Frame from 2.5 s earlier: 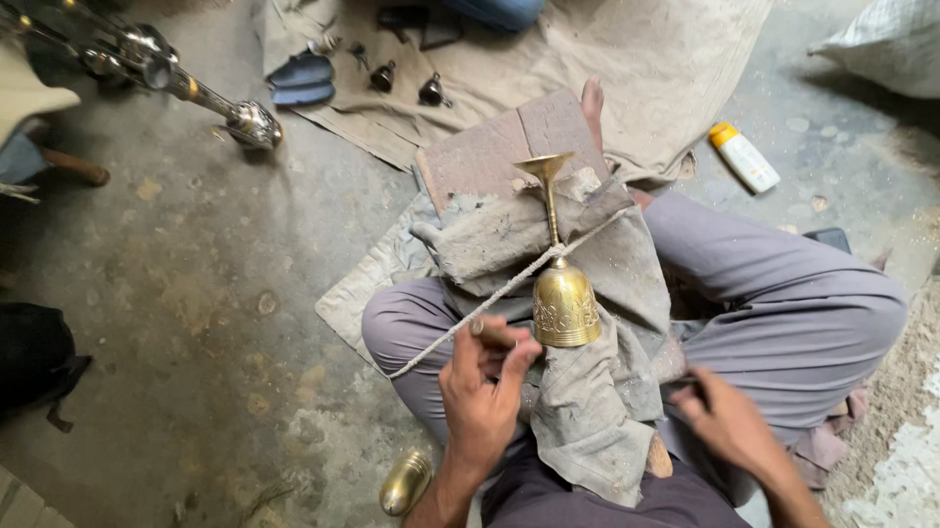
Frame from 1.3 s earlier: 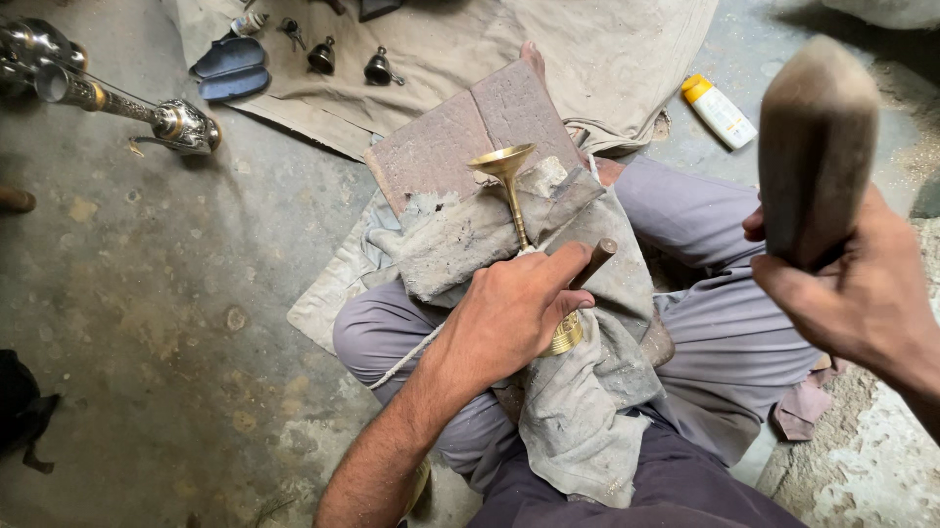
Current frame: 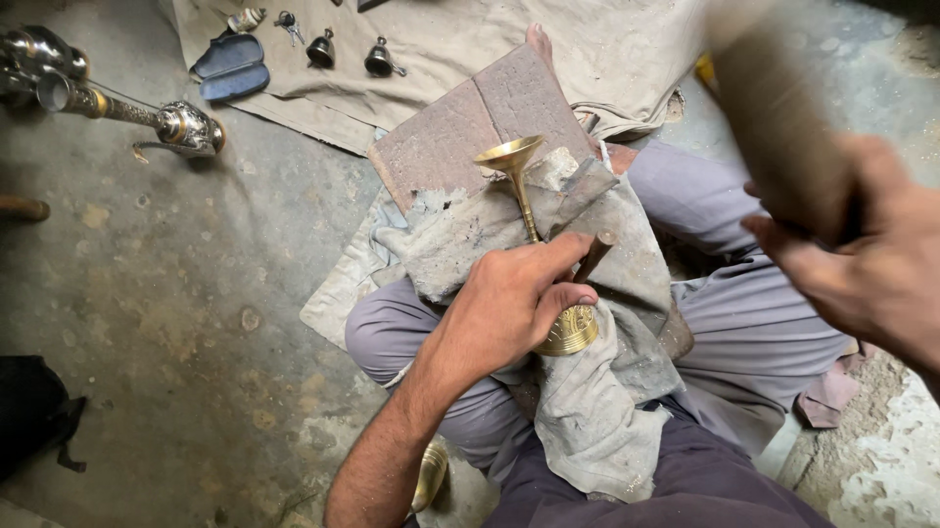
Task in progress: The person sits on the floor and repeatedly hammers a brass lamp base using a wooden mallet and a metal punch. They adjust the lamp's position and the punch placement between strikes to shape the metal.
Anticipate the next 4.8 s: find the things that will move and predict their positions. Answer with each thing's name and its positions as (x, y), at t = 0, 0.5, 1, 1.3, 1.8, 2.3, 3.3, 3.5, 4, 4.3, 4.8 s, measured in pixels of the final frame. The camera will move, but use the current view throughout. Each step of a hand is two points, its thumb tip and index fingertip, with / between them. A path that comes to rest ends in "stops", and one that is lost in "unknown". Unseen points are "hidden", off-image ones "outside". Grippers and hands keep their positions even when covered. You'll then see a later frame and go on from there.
wooden mallet: (786, 132) (652, 211) (657, 210) (712, 170) (648, 197) (628, 230) (644, 223) (633, 233) (635, 235) (641, 197) (623, 185)
metal punch: (590, 260) (568, 276) (567, 280) (579, 271) (572, 273) (556, 286) (559, 284) (555, 290) (552, 292) (550, 285) (548, 280)
left hand: (596, 298)/(587, 250) (588, 303)/(561, 280) (587, 311)/(558, 291) (589, 306)/(573, 262) (586, 307)/(564, 275) (577, 311)/(559, 294) (575, 309)/(560, 292) (575, 314)/(558, 298) (570, 312)/(553, 296) stops
right hand: (760, 228)/(803, 165) (751, 228)/(731, 188) (730, 253)/(707, 197) (752, 239)/(756, 186) (730, 249)/(705, 181) (728, 272)/(719, 211) (715, 249)/(711, 196) (713, 262)/(697, 198) (709, 265)/(700, 206) (714, 250)/(720, 182) (704, 245)/(681, 180)

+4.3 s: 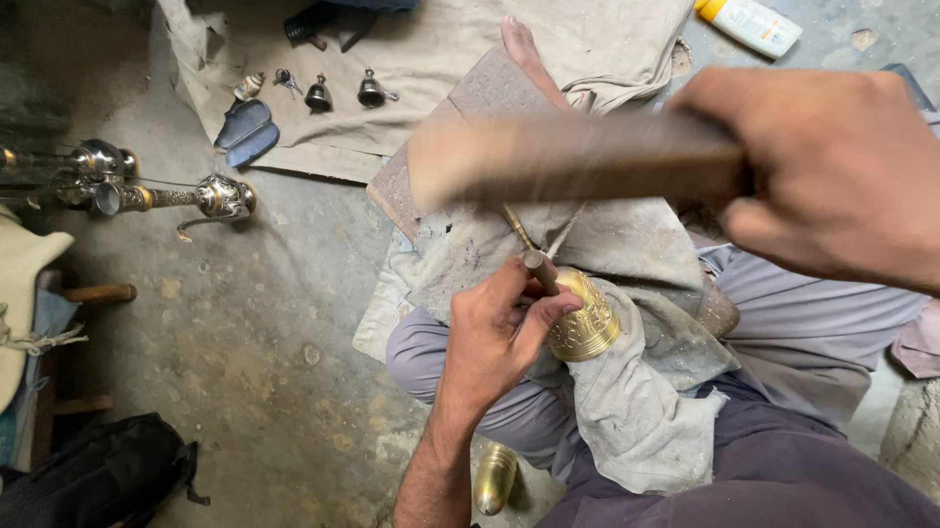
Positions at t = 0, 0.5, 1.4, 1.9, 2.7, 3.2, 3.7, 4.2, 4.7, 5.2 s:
wooden mallet: (609, 158) (589, 151) (588, 195) (584, 181) (557, 132) (540, 147) (555, 153) (546, 157) (714, 211) (893, 186)
metal punch: (543, 274) (542, 270) (539, 274) (537, 284) (542, 271) (539, 278) (538, 269) (537, 270) (441, 347) (452, 392)
left hand: (572, 300)/(549, 285) (566, 296)/(547, 288) (567, 300)/(547, 291) (564, 302)/(542, 292) (569, 299)/(536, 295) (569, 304)/(545, 301) (572, 299)/(545, 289) (566, 296)/(538, 288) (473, 341)/(457, 332) (475, 396)/(461, 387)
right hand: (703, 192)/(686, 118) (692, 189)/(646, 128) (701, 196)/(664, 148) (710, 191)/(665, 125) (647, 204)/(647, 133) (670, 191)/(624, 118) (664, 181)/(614, 108) (675, 195)/(639, 133) (706, 299)/(741, 250) (818, 254)/(855, 226)

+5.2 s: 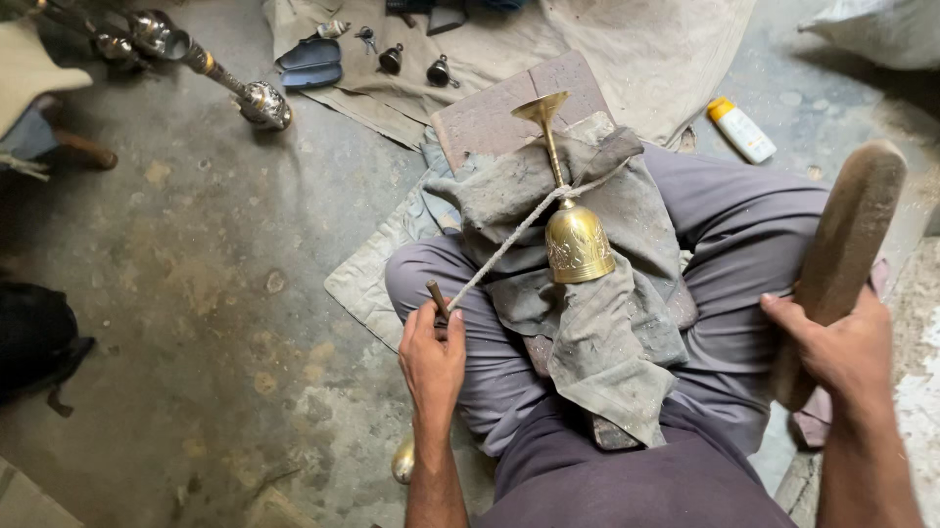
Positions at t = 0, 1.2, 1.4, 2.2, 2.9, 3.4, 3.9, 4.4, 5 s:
wooden mallet: (837, 267) (816, 249) (817, 172) (603, 5) (712, 48) (722, 60) (695, 77) (747, 61) (755, 93)
metal punch: (438, 302) (479, 304) (496, 254) (546, 184) (572, 175) (563, 184) (568, 188) (592, 163) (604, 183)
left hand: (457, 313)/(446, 303) (508, 314)/(493, 300) (527, 256)/(511, 240) (571, 184)/(552, 173) (600, 190)/(573, 156) (587, 189)/(566, 173) (593, 186)/(569, 179) (615, 178)/(591, 152) (604, 205)/(595, 149)
right hand: (772, 303)/(801, 293) (762, 274)/(782, 267) (776, 228)/(811, 183) (684, 5)/outside (773, 10)/outside outside outside (774, 7)/outside (815, 18)/(790, 4)

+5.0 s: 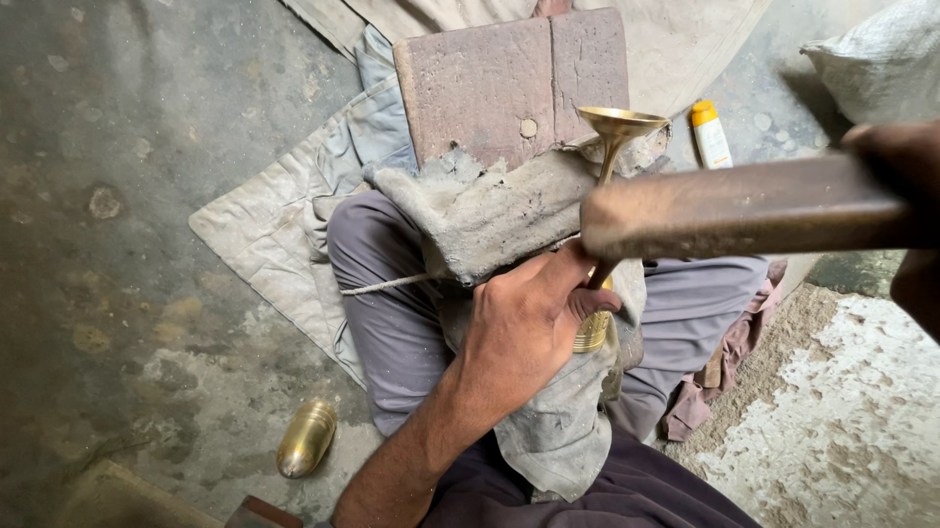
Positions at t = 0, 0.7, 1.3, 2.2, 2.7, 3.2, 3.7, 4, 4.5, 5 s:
wooden mallet: (771, 208) (782, 149) (769, 197) (800, 172) (880, 118) (788, 164) (818, 158) (923, 109) (884, 137) (834, 167)
metal punch: (601, 273) (585, 254) (611, 263) (611, 256) (606, 259) (595, 251) (623, 251) (602, 250) (610, 247) (623, 250)
left hand: (588, 291)/(605, 234) (614, 290)/(585, 232) (607, 288)/(611, 231) (628, 293)/(615, 232) (627, 292)/(610, 229) (625, 286)/(596, 233) (633, 290)/(620, 225) (628, 284)/(608, 229) (632, 283)/(608, 232) (643, 288)/(629, 230)
right hand: (872, 167)/(849, 129) (871, 148)/(833, 107) (870, 176)/(839, 142) (872, 168)/(836, 127) (866, 186)/(838, 132) (871, 161)/(846, 120) (860, 176)/(836, 137) (846, 186)/(863, 119) (859, 194)/(843, 132) (850, 210)/(834, 160)

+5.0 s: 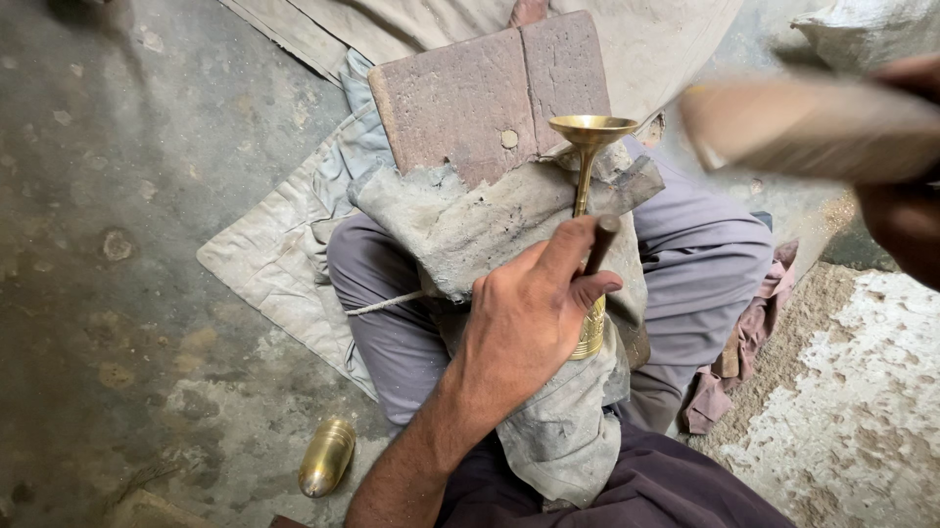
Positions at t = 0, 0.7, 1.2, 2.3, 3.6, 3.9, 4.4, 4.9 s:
wooden mallet: (830, 132) (786, 317) (895, 273) (807, 214) (817, 228) (888, 200) (812, 233) (831, 219)
metal punch: (599, 246) (464, 284) (643, 255) (616, 276) (623, 281) (617, 279) (633, 264) (629, 266)
left hand: (623, 283)/(604, 226) (500, 292)/(474, 251) (656, 289)/(657, 233) (627, 301)/(626, 256) (636, 307)/(637, 263) (628, 302)/(620, 266) (648, 293)/(648, 240) (644, 298)/(629, 258)
right hand: (852, 176)/(829, 125) (721, 322)/(733, 313) (741, 321)/(774, 268) (730, 270)/(737, 227) (752, 274)/(756, 235) (754, 275)/(756, 230) (739, 283)/(755, 243) (743, 251)/(748, 208)

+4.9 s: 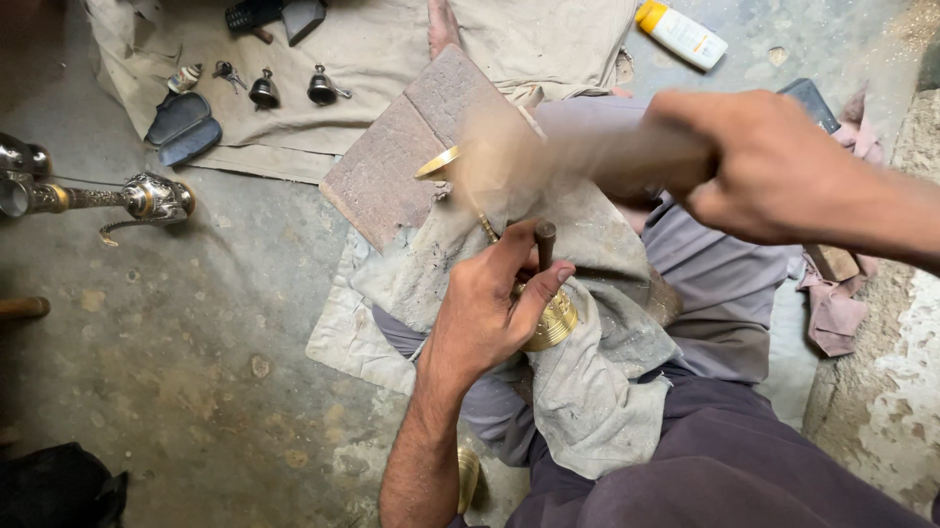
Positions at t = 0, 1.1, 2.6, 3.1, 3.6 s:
wooden mallet: (617, 154) (661, 66) (610, 387) stops
left hand: (569, 270)/(545, 239) (557, 266)/(544, 221) outside unknown
right hand: (666, 174)/(653, 129) (667, 172)/(642, 112) (688, 247)/(687, 203) (696, 262)/(695, 219) (701, 267)/(704, 227)

